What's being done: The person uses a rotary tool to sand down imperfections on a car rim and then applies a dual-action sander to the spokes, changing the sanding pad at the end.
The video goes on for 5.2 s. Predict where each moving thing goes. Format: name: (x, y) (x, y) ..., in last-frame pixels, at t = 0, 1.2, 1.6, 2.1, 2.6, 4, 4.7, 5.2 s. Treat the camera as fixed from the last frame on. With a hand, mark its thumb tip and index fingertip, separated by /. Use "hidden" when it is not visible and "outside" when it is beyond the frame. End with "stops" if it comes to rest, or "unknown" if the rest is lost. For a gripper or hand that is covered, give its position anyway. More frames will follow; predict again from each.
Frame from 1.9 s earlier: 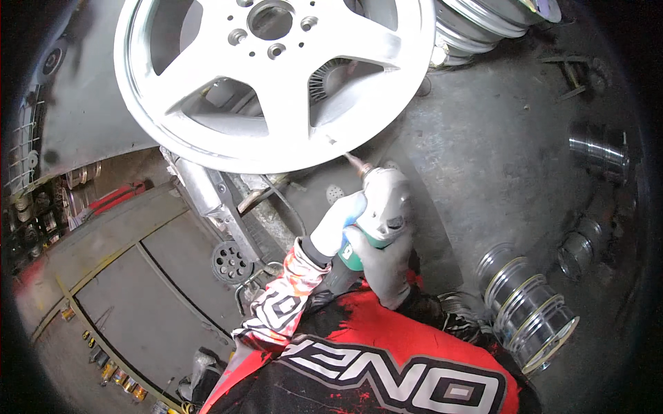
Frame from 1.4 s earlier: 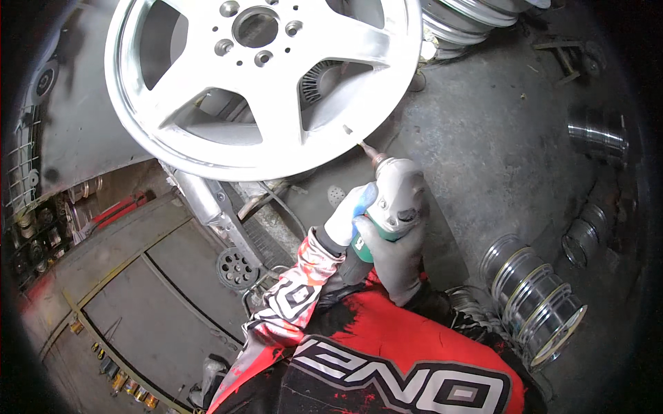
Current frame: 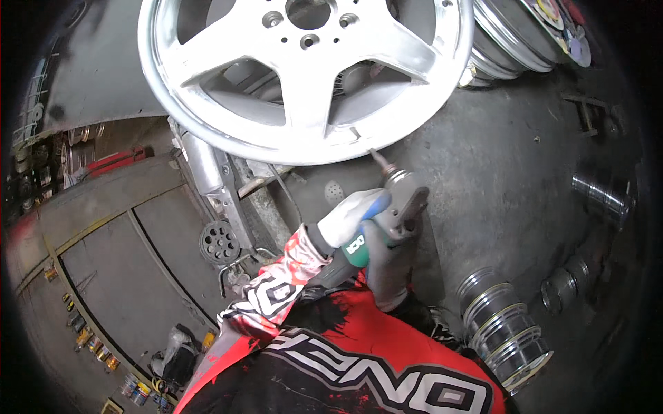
green and silver rotary grinder: (379, 230) (377, 224) (395, 214) (393, 212) (390, 212) (410, 200) (393, 203) (416, 206)
left hand: (381, 200)/(395, 202) (377, 183)/(402, 189) (400, 179)/(419, 177) (395, 175)/(417, 172) (384, 164)/(413, 165) (396, 157)/(418, 144) (381, 157)/(407, 154) (413, 166)/(432, 174)
right hand: (365, 222)/(392, 198) (361, 220)/(393, 186) (378, 207)/(415, 180) (383, 207)/(415, 178) (381, 207)/(411, 176) (397, 188)/(429, 163) (383, 199)/(409, 167) (408, 201)/(431, 177)

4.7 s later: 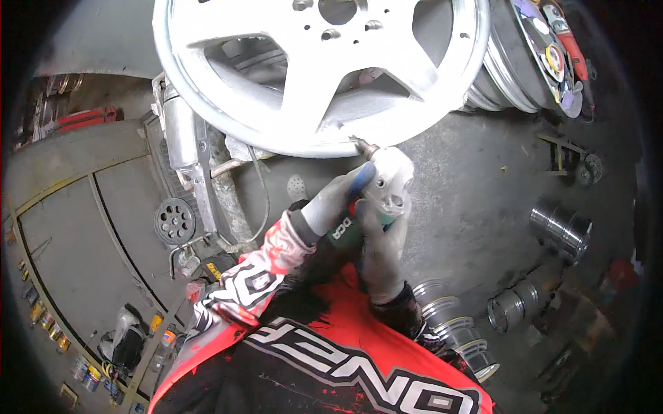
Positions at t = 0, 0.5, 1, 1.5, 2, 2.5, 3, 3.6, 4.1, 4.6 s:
green and silver rotary grinder: (371, 207) (390, 214) (399, 219) (396, 221) (382, 226) (357, 228) (408, 231) (524, 230) (531, 217) (514, 145)
left hand: (368, 163)/(390, 164) (395, 176)/(409, 187) (404, 182)/(417, 194) (403, 181)/(418, 196) (379, 188)/(399, 189) (347, 190)/(371, 192) (396, 195)/(412, 185) (264, 113)/(237, 114) (171, 37)/(157, 50) outside/(184, 14)
right hand: (365, 202)/(392, 176) (385, 208)/(408, 189) (390, 214)/(416, 191) (389, 215)/(422, 191) (370, 222)/(402, 196) (348, 229)/(384, 195) (388, 247)/(420, 200) (541, 240)/(527, 192) (547, 229)/(537, 184) (547, 150)/(523, 107)

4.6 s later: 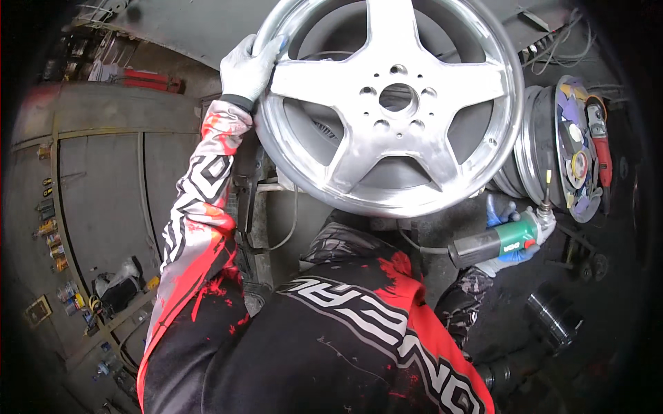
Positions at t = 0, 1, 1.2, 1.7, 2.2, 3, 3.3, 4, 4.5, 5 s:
green and silver rotary grinder: (510, 237) (524, 223) (475, 265) (434, 268) (414, 269) (396, 271) (374, 270) (343, 255) (393, 270) (416, 266)
left hand: (285, 37)/(271, 49) (287, 150)/(287, 149) (314, 184)/(313, 193) (454, 241)/(459, 245) (425, 237)/(445, 244) (416, 238)/(432, 248) (390, 238)/(410, 249) (329, 224)/(354, 230) (391, 237)/(412, 244) (409, 241)/(424, 227)
right hand: (537, 248)/(530, 206) (557, 235)/(540, 190) (496, 263)/(487, 232) (447, 258)/(465, 242) (410, 258)/(450, 253) (399, 257)/(437, 259) (373, 259)/(416, 258) (313, 252)/(368, 236) (370, 260)/(418, 254) (394, 252)/(444, 251)

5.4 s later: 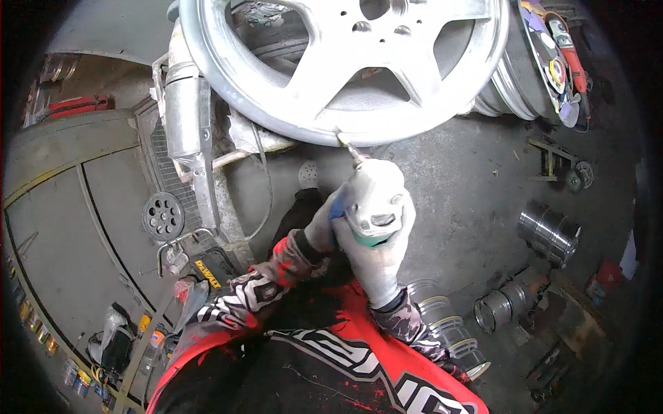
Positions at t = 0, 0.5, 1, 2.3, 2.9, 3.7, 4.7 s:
green and silver rotary grinder: (371, 217) (369, 215) (435, 201) (407, 228) (388, 221) (430, 212) (419, 184)
left hand: (340, 181)/(375, 179) (343, 185)/(371, 186) (430, 168)/(442, 159) (388, 173)/(419, 183) (349, 164)/(418, 181) (368, 186)/(414, 176) (360, 162)/(388, 153)
right hand: (336, 223)/(396, 186) (331, 226)/(389, 184) (423, 186)/(471, 177) (376, 245)/(436, 200) (394, 245)/(405, 188) (458, 217)/(453, 186) (456, 193)/(451, 162)

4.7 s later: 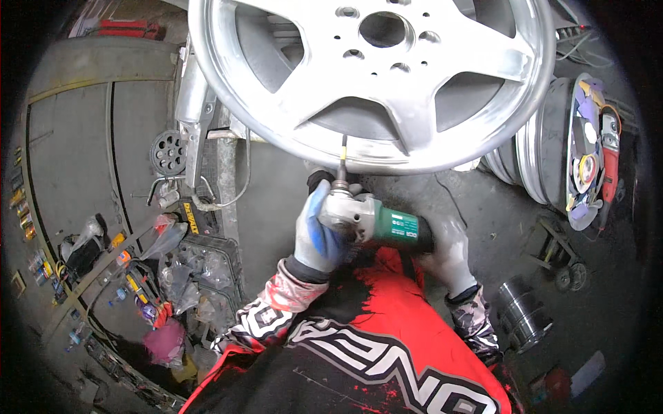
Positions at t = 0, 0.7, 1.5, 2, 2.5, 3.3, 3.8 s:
green and silver rotary grinder: (375, 221) (367, 220) (353, 221) (373, 220) (372, 217) (360, 226) (334, 218)
left hand: (322, 181)/(354, 182) (316, 174)/(347, 178) (298, 165)/(329, 171) (322, 169)/(352, 172) (323, 166)/(352, 166) (318, 172)/(351, 177) (283, 166)/(316, 174)
right hand: (417, 244)/(422, 213) (405, 248)/(415, 213) (381, 257)/(397, 218) (401, 256)/(414, 217) (403, 253)/(416, 221) (391, 262)/(408, 231) (370, 253)/(383, 219)

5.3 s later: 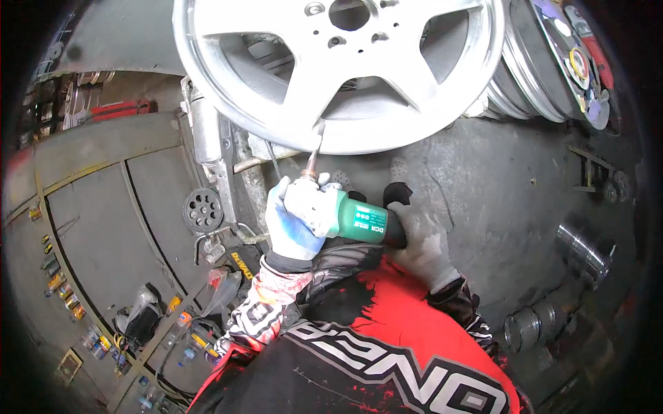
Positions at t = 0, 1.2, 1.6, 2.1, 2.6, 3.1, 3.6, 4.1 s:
green and silver rotary grinder: (340, 213) (379, 223) (360, 221) (381, 218) (345, 216) (386, 219) (374, 210) (362, 206)
left hand: (281, 177)/(325, 173) (323, 184)/(361, 184) (303, 185)/(340, 179) (324, 178)/(360, 176) (282, 184)/(326, 177) (329, 183)/(365, 180) (314, 178)/(354, 173) (299, 174)/(334, 169)
right hand: (388, 245)/(394, 205) (423, 254)/(428, 214) (409, 252)/(413, 213) (425, 248)/(429, 209) (396, 245)/(399, 202) (429, 251)/(435, 210) (424, 239)/(426, 199) (416, 235)/(414, 191)

